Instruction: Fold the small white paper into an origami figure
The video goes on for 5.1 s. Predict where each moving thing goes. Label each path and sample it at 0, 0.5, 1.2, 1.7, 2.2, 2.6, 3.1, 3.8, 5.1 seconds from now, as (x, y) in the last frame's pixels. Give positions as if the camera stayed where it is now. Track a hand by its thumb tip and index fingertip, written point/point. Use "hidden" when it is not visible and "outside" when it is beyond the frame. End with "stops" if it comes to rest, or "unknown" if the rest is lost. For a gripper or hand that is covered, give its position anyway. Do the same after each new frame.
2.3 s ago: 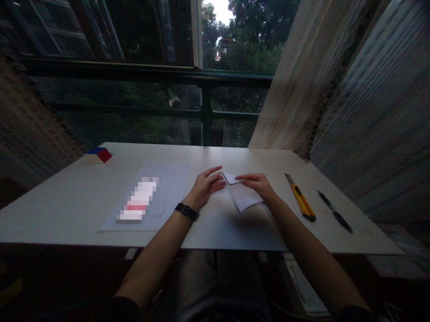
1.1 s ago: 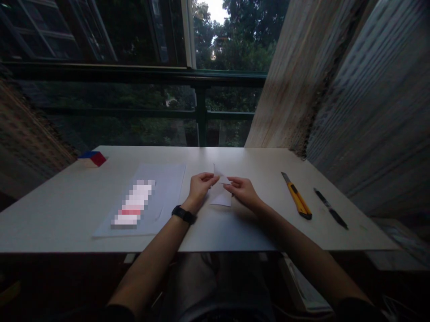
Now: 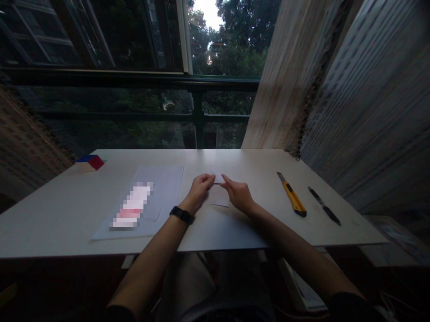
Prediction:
left hand: (217, 176)/(213, 184) (217, 175)/(212, 182) (217, 177)/(212, 182) (216, 176)/(211, 170) (221, 183)/(222, 175) (224, 188)/(227, 182) (224, 187)/(222, 184) (223, 191)/(221, 184) (224, 186)/(223, 183)
right hand: (222, 186)/(221, 176) (223, 186)/(218, 177) (224, 185)/(218, 178) (222, 186)/(216, 179) (231, 183)/(233, 161) (228, 189)/(226, 186) (228, 184)/(229, 185) (229, 181)/(232, 182) (228, 181)/(229, 180)

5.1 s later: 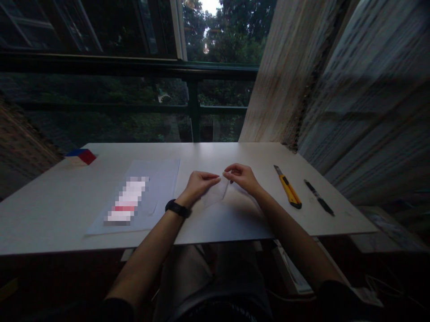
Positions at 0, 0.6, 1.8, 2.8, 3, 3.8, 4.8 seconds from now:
left hand: (221, 180)/(219, 177) (219, 177)/(221, 173) (217, 173)/(216, 166) (214, 171)/(215, 164) (215, 173)/(216, 164) (212, 171)/(215, 164) (217, 175)/(220, 168)
right hand: (224, 175)/(225, 174) (228, 169)/(226, 170) (220, 161)/(218, 163) (219, 166)/(216, 169) (220, 167)/(216, 168) (217, 168)/(215, 171) (220, 165)/(219, 165)

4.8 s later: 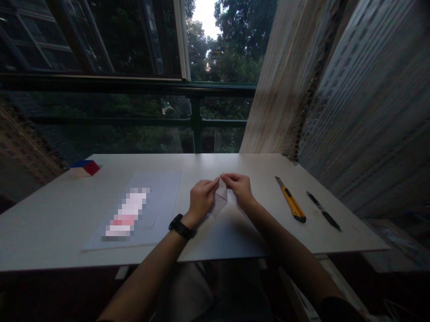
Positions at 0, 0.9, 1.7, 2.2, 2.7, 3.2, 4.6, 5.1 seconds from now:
small white folded paper: (220, 196) (219, 195) (220, 198) (217, 200) (215, 199) (211, 210) (209, 202) (212, 204)
left hand: (219, 187)/(222, 179) (220, 187)/(223, 182) (220, 187)/(221, 182) (216, 185)/(216, 181) (213, 184)/(212, 180) (216, 182)/(215, 186) (206, 177)/(205, 180) (210, 179)/(210, 183)
right hand: (221, 176)/(221, 177) (222, 177)/(223, 178) (222, 175)/(224, 180) (217, 183)/(220, 189) (215, 185)/(219, 193) (211, 196)/(220, 204) (212, 196)/(219, 201) (212, 190)/(214, 195)

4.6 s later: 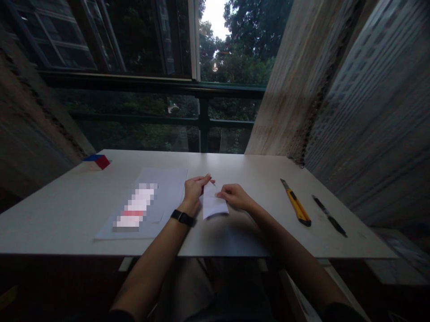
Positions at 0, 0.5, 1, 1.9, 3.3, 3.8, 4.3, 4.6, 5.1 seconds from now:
small white folded paper: (214, 200) (217, 202) (217, 202) (215, 200) (219, 220) (219, 220) (220, 218) (221, 215) (220, 193)
left hand: (213, 175)/(211, 179) (216, 178)/(216, 182) (219, 182)/(217, 184) (216, 179)/(215, 182) (230, 217)/(216, 209) (230, 216)/(215, 209) (230, 216)/(216, 210) (229, 210)/(224, 209) (220, 182)/(219, 188)
right hand: (217, 195)/(223, 200) (218, 189)/(219, 194) (218, 190)/(218, 195) (221, 190)/(219, 192) (233, 208)/(236, 204) (235, 200)/(239, 199) (235, 198)/(238, 197) (237, 191)/(239, 190) (227, 197)/(225, 185)

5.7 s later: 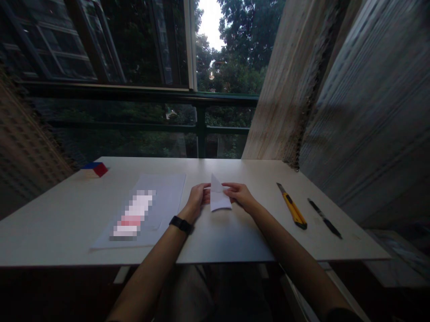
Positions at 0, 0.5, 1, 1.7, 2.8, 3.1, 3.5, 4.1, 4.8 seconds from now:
left hand: (211, 185)/(214, 186) (215, 191)/(215, 185) (217, 192)/(213, 184) (218, 188)/(216, 187) (220, 192)/(219, 190) (219, 191)/(216, 189) (213, 191)/(216, 188) (215, 184)/(216, 186) (215, 185)/(212, 183)

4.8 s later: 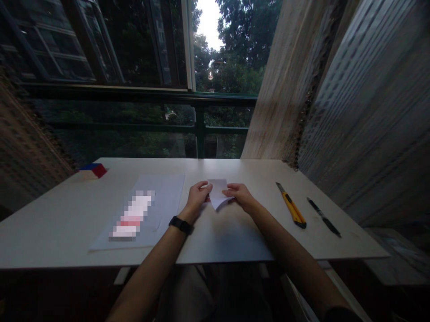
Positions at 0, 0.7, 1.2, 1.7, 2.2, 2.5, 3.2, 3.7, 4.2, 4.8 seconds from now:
left hand: (214, 185)/(211, 183) (218, 188)/(214, 184) (218, 189)/(215, 187) (218, 187)/(217, 188) (217, 188)/(216, 188) (219, 188)/(219, 190) (217, 189)/(219, 190) (219, 189)/(221, 192) (224, 193)/(224, 183) (218, 191)/(218, 181)
right hand: (223, 192)/(221, 190) (226, 184)/(222, 185) (225, 184)/(228, 188) (225, 183)/(226, 186) (228, 183)/(228, 182) (222, 187)/(223, 191) (227, 182)/(222, 191) (220, 191)/(219, 188) (222, 188)/(219, 186) (223, 187)/(221, 186)

